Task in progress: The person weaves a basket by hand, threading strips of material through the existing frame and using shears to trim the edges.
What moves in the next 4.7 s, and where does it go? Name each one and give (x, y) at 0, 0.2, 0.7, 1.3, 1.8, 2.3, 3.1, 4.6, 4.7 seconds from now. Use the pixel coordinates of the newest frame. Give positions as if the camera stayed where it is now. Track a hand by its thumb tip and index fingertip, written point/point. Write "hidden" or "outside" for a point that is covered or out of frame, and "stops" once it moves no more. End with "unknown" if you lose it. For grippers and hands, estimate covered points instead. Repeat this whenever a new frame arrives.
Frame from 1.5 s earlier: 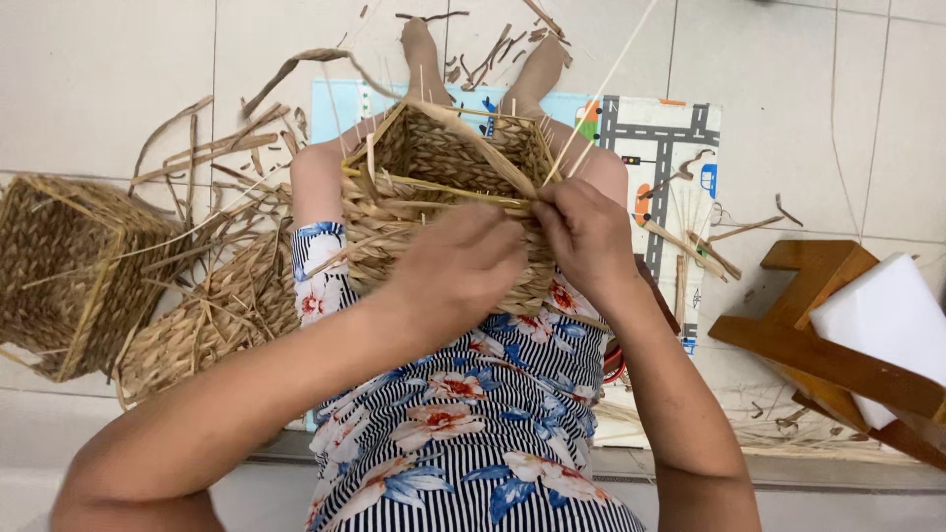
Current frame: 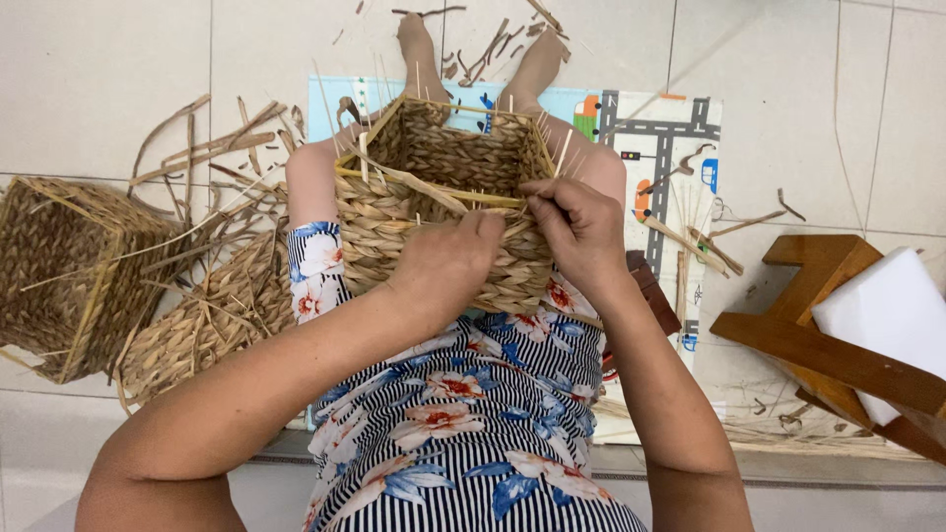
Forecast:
woven straw basket in progress: (443, 204) (447, 208) (450, 208) (446, 209) (446, 212) (445, 211) (455, 227) stops
straw weaving strips: (432, 192) (498, 205) (494, 212) (470, 171) (486, 200) (491, 272) (506, 293) stops
left hand: (495, 266)/(487, 226) (478, 214)/(482, 195) (466, 214)/(468, 205) (454, 237)/(460, 220) (392, 385)/(417, 350) (509, 234)/(515, 215) (525, 237)/(540, 236) (497, 210)/(496, 207) (489, 204)/(497, 205)
right hand: (535, 200)/(528, 188) (539, 203)/(534, 191) (510, 226)/(511, 206) (513, 215)/(517, 208) (512, 210)/(516, 202) (526, 233)/(535, 220) (529, 266)/(530, 250) (539, 247)/(545, 240) (541, 252)/(546, 245)

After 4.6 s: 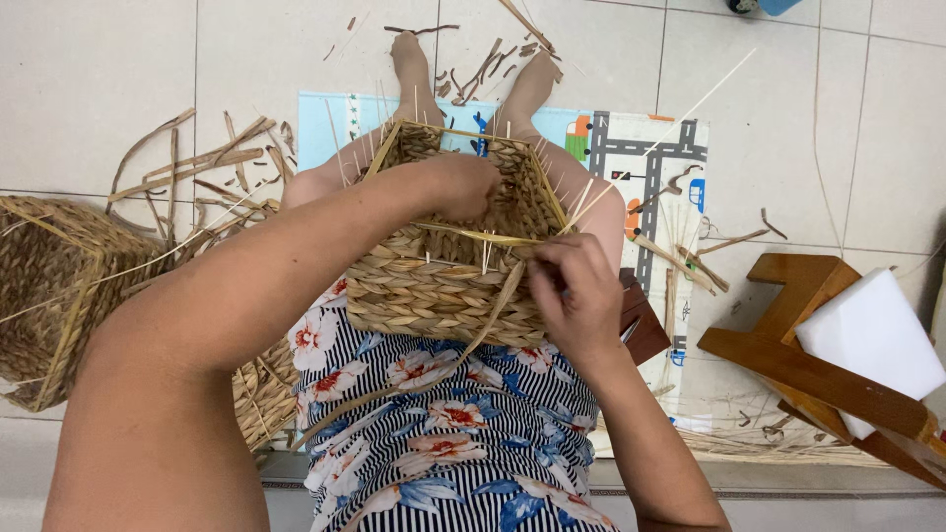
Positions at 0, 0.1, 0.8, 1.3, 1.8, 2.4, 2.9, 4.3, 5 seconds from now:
woven straw basket in progress: (455, 236) (453, 237) (463, 231) (468, 232) (476, 232) (509, 187) (497, 181) (515, 200) (498, 202)
straw weaving strips: (500, 303) (498, 303) (472, 319) (482, 332) (484, 259) (525, 280) (492, 311) (490, 280) (462, 305)
left hand: (491, 221)/(490, 218) (484, 216)/(491, 216) (517, 241)/(522, 246) (495, 235)/(499, 241) (472, 224)/(476, 214) (509, 274)/(520, 257) (473, 291)/(477, 272) (469, 270)/(474, 254) (449, 261)/(442, 242)
right hand: (536, 262)/(542, 255) (537, 267)/(543, 260) (472, 319)/(476, 271) (484, 320)/(479, 278) (490, 303)/(475, 275) (516, 297)/(540, 281) (517, 344)/(523, 334) (484, 305)/(491, 296) (622, 324)/(629, 325)

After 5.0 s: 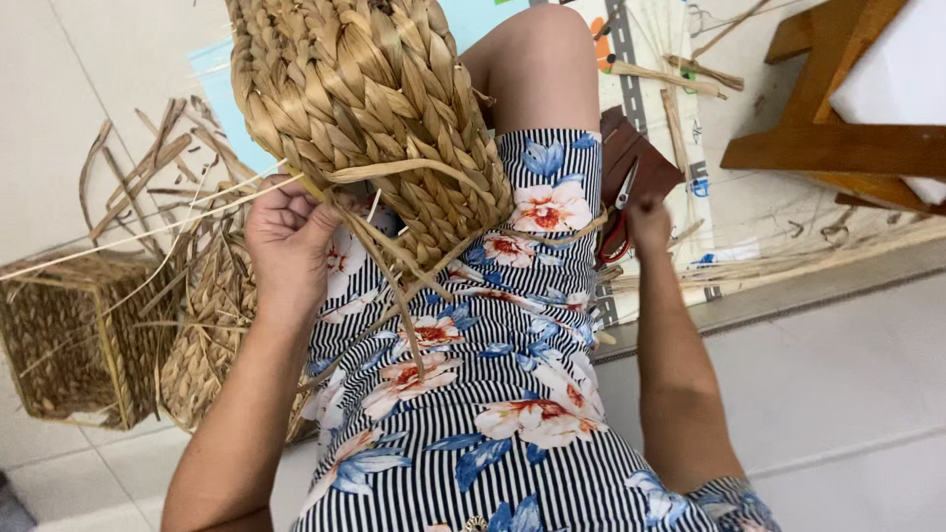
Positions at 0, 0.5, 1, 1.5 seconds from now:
woven straw basket in progress: (370, 111) (365, 129) (357, 124) (338, 120)
red-handled shears: (618, 216) (603, 235) (448, 232) (224, 291)
left hand: (342, 200)/(323, 183) (341, 217)/(320, 198) (338, 217)/(325, 200) (340, 220)/(330, 204)
right hand: (626, 200)/(634, 198) (611, 224)/(632, 226) (549, 227)/(568, 158) (457, 251)/(438, 182)

